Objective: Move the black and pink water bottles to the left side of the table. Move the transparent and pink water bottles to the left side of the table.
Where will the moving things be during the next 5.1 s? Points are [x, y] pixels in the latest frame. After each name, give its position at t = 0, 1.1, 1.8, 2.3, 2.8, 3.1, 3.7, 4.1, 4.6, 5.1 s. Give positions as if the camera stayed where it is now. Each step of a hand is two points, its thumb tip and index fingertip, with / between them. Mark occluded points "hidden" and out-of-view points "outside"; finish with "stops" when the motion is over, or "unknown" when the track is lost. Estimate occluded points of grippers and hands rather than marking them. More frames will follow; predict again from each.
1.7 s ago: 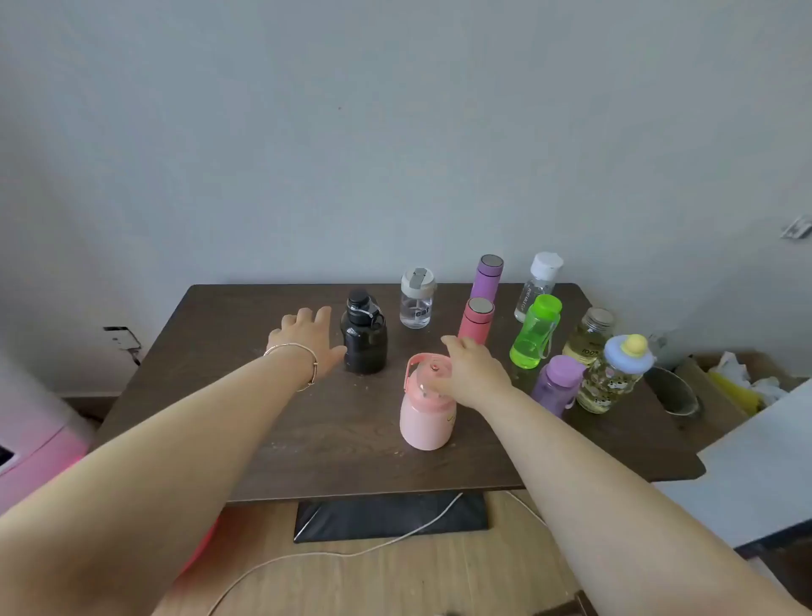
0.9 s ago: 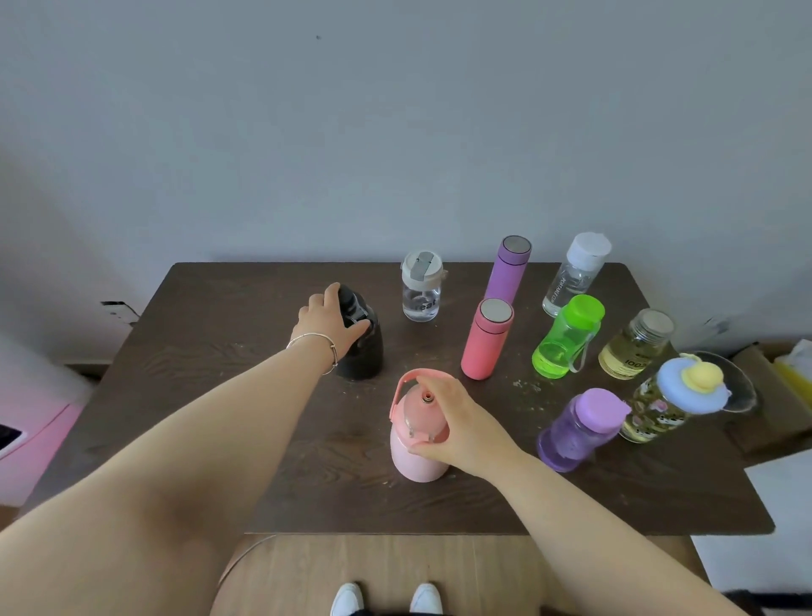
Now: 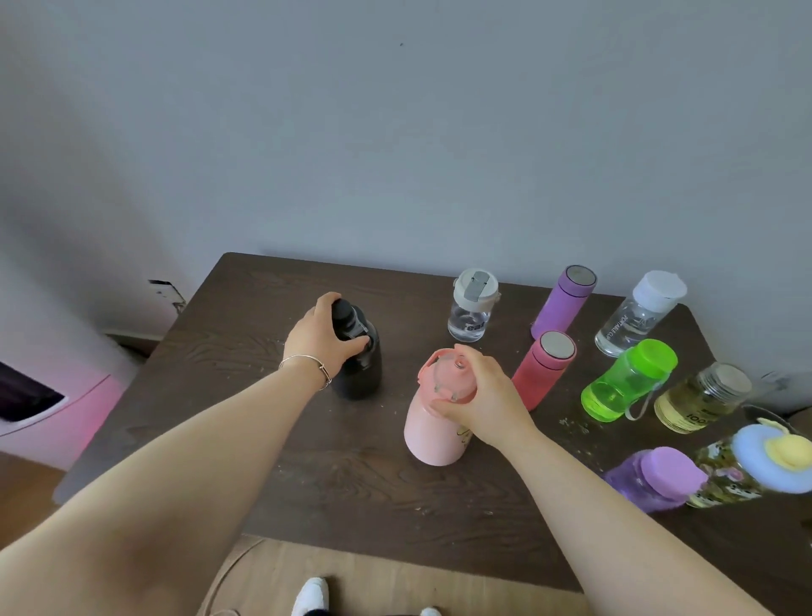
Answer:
black water bottle: [357, 353] [224, 274] [251, 252] [248, 253] stops
light pink jug with handle: [440, 409] [294, 271] [293, 249] [298, 254] [305, 256] stops
left hand: [365, 338]/[337, 298] [211, 253]/[198, 220] [242, 232]/[231, 203] [239, 233]/[230, 203] [235, 240]/[232, 197] [249, 259]/[250, 214] [339, 312]/[343, 260] [411, 338]/[410, 283] [469, 316]/[466, 267] [497, 300]/[473, 266]
right hand: [431, 403]/[452, 345] [278, 258]/[307, 223] [273, 236]/[292, 214] [279, 241]/[297, 216] [295, 255]/[317, 217] [313, 272]/[335, 238] [416, 340]/[448, 301] [506, 377]/[540, 339] [532, 369]/[556, 339] [534, 374]/[556, 338]

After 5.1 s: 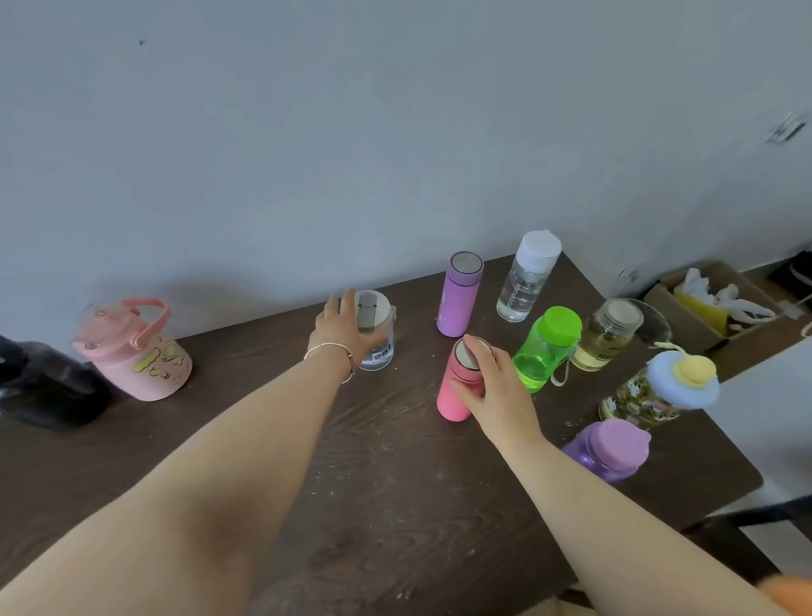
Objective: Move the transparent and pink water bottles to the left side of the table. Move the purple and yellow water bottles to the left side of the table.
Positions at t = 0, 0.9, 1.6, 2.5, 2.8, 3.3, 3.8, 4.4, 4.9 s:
short clear bottle with grey-white lid: [373, 330] [363, 355] [174, 446] outside [4, 465] [28, 463] [40, 458] [16, 460] [16, 460]
slim coral pink thermos: [461, 380] [458, 388] [328, 417] [128, 437] [119, 434] [124, 432] [129, 431] stops
left hand: [393, 323]/[353, 291] [382, 355]/[337, 315] [172, 445]/[117, 422] outside outside outside outside [36, 495]/[2, 424] [195, 505]/[170, 430]
right hand: [461, 389]/[467, 341] [454, 395]/[461, 347] [316, 428]/[318, 367] [79, 452]/[82, 395] [69, 449]/[68, 397] [74, 447]/[77, 395] [84, 456]/[83, 398] [137, 464]/[156, 397] [302, 485]/[331, 420]

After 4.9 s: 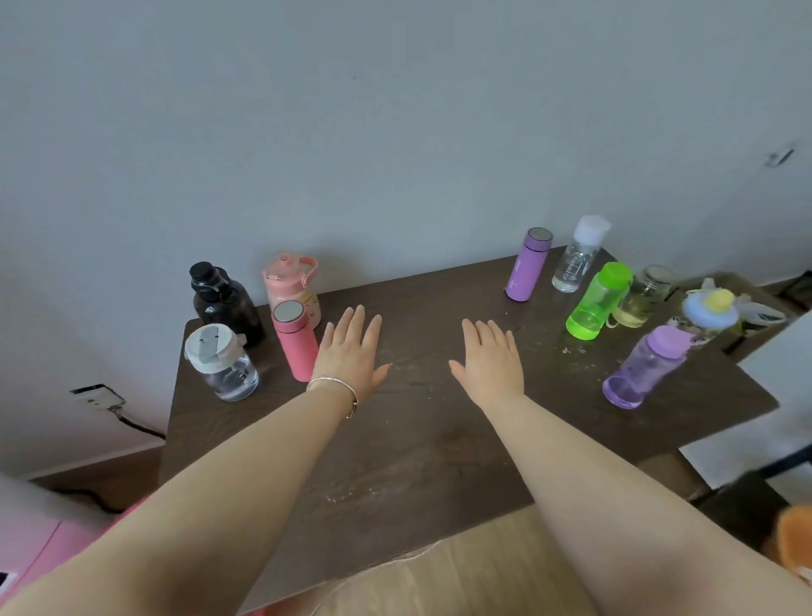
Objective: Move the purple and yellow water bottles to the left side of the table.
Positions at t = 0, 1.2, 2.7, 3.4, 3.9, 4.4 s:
translucent purple bottle: [646, 367] [646, 367] [619, 356] [472, 389] [314, 441] [233, 435]
patterned yellow bottle with blue and yellow lid: [700, 319] [700, 319] [688, 326] [560, 350] [424, 384] [337, 382]
left hand: [388, 361]/[374, 311] [676, 361]/[655, 308] [661, 357]/[634, 323] [502, 387]/[464, 361] [336, 439]/[285, 413] [248, 431]/[195, 413]
right hand: [453, 356]/[471, 316] [758, 352]/[792, 334] [679, 332]/[693, 297] [554, 358]/[564, 309] [414, 394]/[433, 336] [321, 396]/[336, 337]

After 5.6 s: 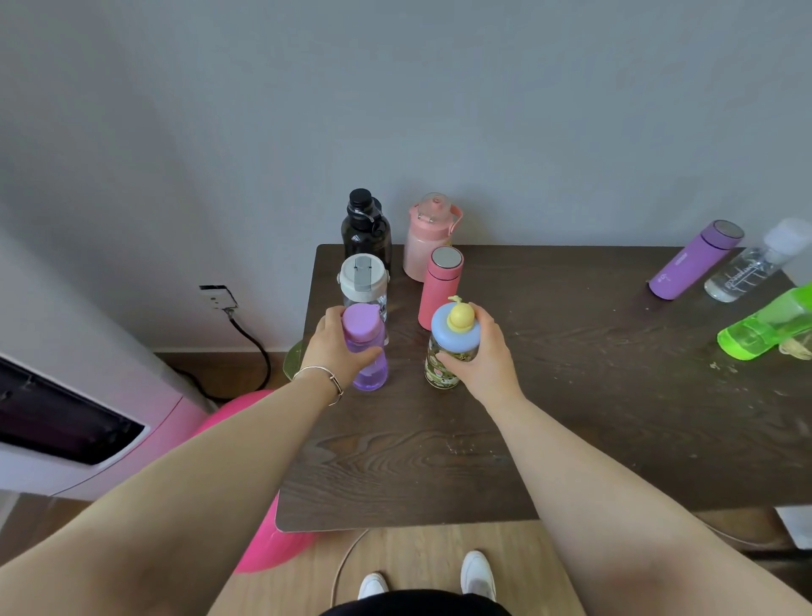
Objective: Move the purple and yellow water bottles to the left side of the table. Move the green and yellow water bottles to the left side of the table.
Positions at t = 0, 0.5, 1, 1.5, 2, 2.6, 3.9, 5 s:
bright green bottle: [768, 324] [768, 324] [768, 324] [768, 324] [768, 324] [768, 324] [778, 319] [708, 334]
yellowish glass bottle with silver lid: outside outside outside outside outside outside outside [790, 346]
left hand: [380, 349]/[348, 312] [378, 354]/[347, 300] [394, 350]/[383, 296] [505, 375]/[507, 317] [684, 408]/[681, 348] [766, 380]/[767, 328] outside/[772, 307] [731, 346]/[698, 325]
right hand: [439, 357]/[468, 307] [443, 364]/[474, 304] [480, 368]/[504, 315] [580, 379]/[612, 334] [781, 428]/outside outside outside [776, 353]/[799, 334]

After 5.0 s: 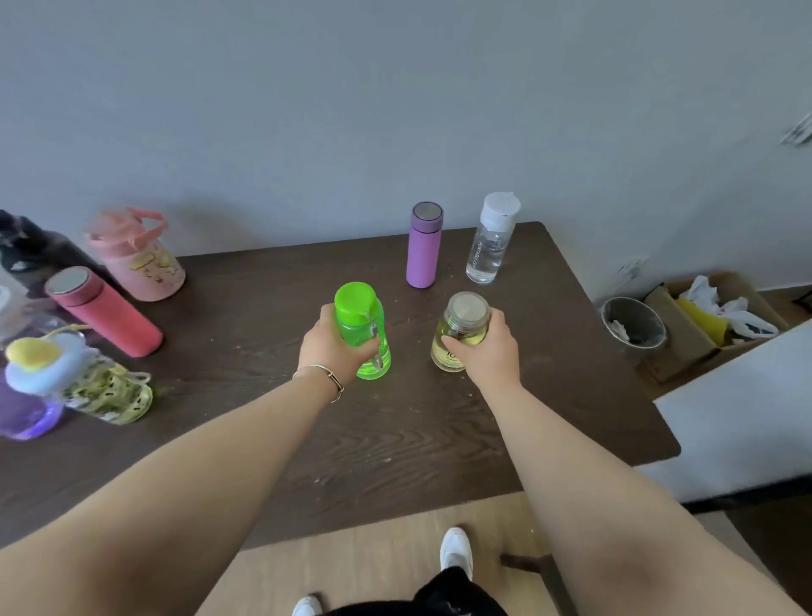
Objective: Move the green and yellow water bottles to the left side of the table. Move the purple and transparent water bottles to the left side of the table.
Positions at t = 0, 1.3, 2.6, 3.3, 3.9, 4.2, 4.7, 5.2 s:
bright green bottle: [363, 330] outside outside stops
yellowish glass bottle with silver lid: [459, 331] [164, 427] [60, 476] stops
left hand: [378, 341]/[348, 323] [9, 487]/outside outside outside [15, 500]/outside [171, 480]/[118, 411] [325, 416]/[290, 354] [394, 333]/[379, 277]
right hand: [444, 341]/[477, 316] [130, 450]/[182, 401] [16, 505]/[82, 447] [50, 505]/[95, 434] [171, 461]/[194, 398] [303, 454]/[334, 394] [434, 422]/[467, 374] [475, 344]/[507, 306]

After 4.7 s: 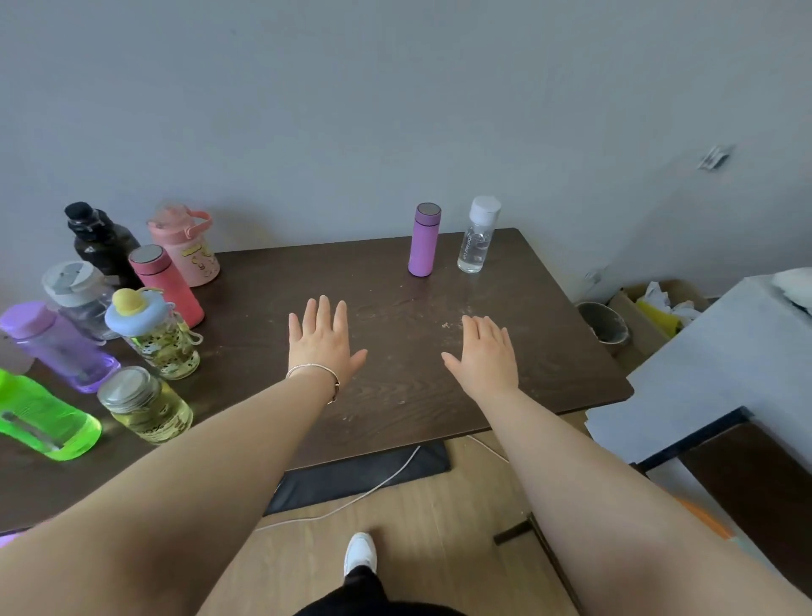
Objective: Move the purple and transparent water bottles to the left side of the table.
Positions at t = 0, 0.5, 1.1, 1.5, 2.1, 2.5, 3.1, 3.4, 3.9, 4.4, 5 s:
slim purple thermos: [424, 240] [424, 240] [424, 240] [424, 238] [425, 236] [407, 242] [364, 292] [324, 351] [183, 429] [13, 476] outside
tall clear bottle with white cap: [478, 235] [478, 235] [478, 235] [480, 232] [477, 233] [468, 238] [449, 288] [424, 334] [304, 390] [154, 435] [125, 447]
left hand: [364, 344]/[337, 298] [409, 294]/[396, 252] [421, 258]/[399, 227] [433, 247]/[411, 231] [435, 246]/[419, 236] [417, 252]/[399, 239] [376, 304]/[355, 290] [341, 367]/[313, 351] [205, 447]/[171, 428] [34, 499]/outside [19, 496]/outside
right hand: [446, 350]/[468, 315] [472, 302]/[495, 274] [477, 258]/[498, 238] [469, 242]/[491, 226] [465, 242]/[486, 228] [455, 247]/[480, 231] [431, 302]/[463, 278] [407, 352]/[438, 324] [280, 417]/[321, 376] [115, 466]/[179, 416] [86, 478]/[148, 430]

